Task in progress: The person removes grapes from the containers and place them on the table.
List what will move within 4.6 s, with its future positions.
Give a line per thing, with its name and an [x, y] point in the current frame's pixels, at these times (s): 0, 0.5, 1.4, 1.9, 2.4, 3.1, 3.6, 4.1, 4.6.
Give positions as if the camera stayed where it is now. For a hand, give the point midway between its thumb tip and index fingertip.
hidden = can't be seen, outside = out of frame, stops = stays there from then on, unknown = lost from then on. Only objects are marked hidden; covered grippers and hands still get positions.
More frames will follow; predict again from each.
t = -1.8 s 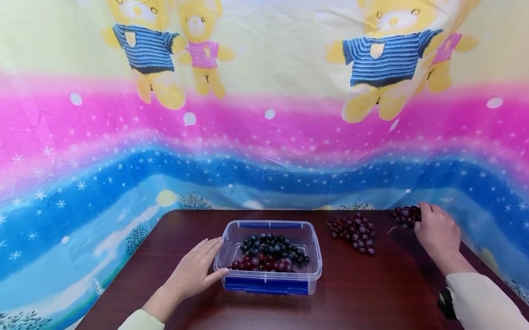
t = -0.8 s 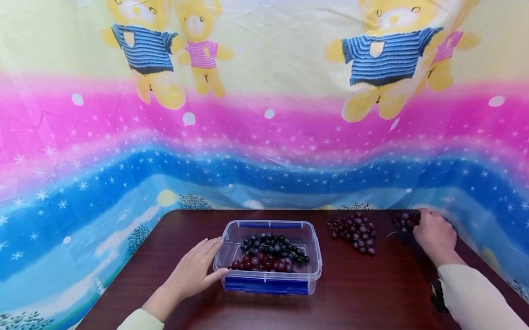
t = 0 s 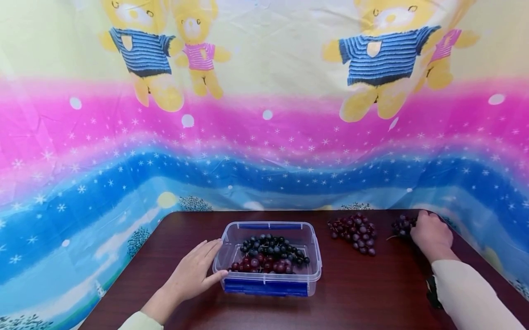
long bunch of dark purple grapes: [410, 228] [411, 230] [411, 233] [410, 234] [412, 235] [412, 236] [413, 240] stops
right hand: [424, 225] [428, 229] [425, 233] [425, 233] [422, 237] [419, 234] [418, 225] [412, 218] [397, 211]

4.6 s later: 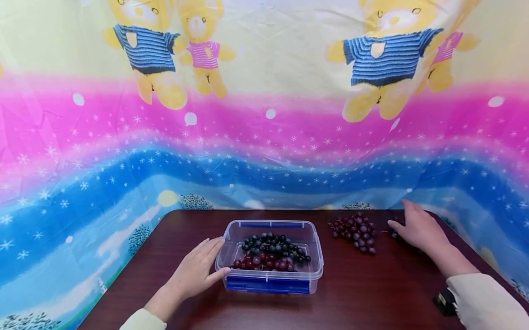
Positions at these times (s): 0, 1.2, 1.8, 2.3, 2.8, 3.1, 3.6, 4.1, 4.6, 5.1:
right hand: [398, 211] [346, 215] [316, 220] [296, 227] [284, 233] [280, 237] [276, 241] stops

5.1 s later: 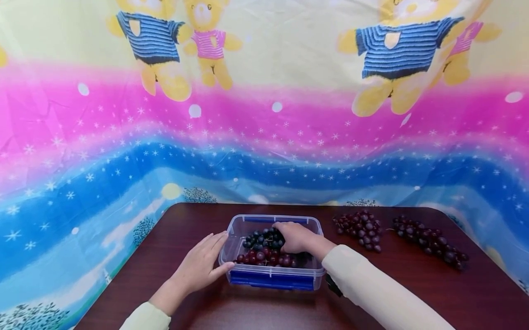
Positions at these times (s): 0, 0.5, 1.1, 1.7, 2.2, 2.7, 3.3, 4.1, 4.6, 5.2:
bunch of black grapes: [272, 241] [270, 241] [270, 241] [270, 240] [271, 239] [271, 238] [273, 236] [274, 232] [278, 229] [282, 224]
right hand: [278, 239] [277, 241] [277, 239] [275, 236] [275, 234] [274, 231] [276, 229] [276, 227] [277, 220] [284, 214]

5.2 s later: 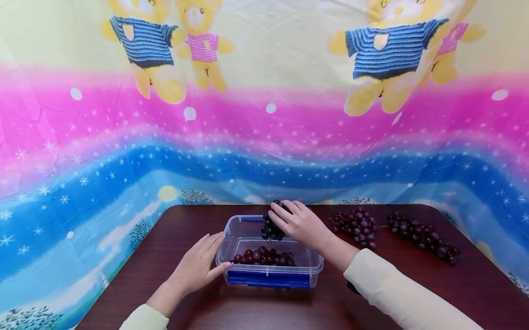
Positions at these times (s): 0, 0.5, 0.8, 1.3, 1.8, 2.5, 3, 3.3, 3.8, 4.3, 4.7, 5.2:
bunch of black grapes: [276, 223] [279, 217] [281, 213] [287, 205] [301, 199] [330, 197] [350, 202] [355, 208] [357, 221] [353, 233] [351, 243] [352, 249]
right hand: [279, 214] [283, 208] [285, 203] [293, 193] [309, 187] [340, 187] [363, 195] [367, 200] [369, 212] [365, 225] [362, 234] [362, 240]

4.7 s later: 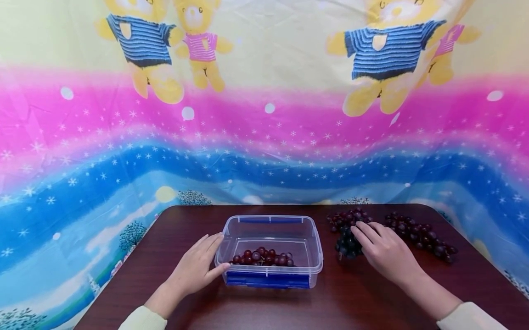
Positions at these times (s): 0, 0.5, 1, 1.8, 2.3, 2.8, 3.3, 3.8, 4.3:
bunch of black grapes: [350, 243] [352, 249] [353, 257] [359, 263] [364, 266] [366, 269] [369, 270] stops
right hand: [361, 233] [362, 240] [365, 250] [372, 264] [376, 268] [374, 272] [379, 279] stops

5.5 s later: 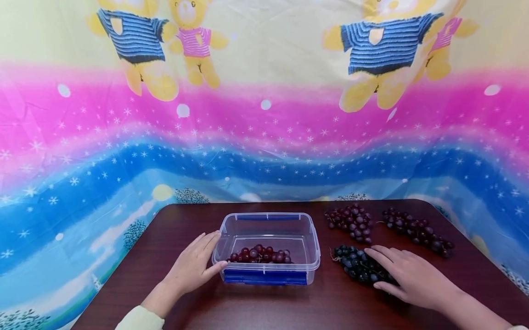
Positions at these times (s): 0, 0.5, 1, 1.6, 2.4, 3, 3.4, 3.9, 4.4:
right hand: [374, 269] [364, 260] [346, 247] [318, 239] [284, 233] [264, 241] [257, 250] [254, 257] [251, 259]

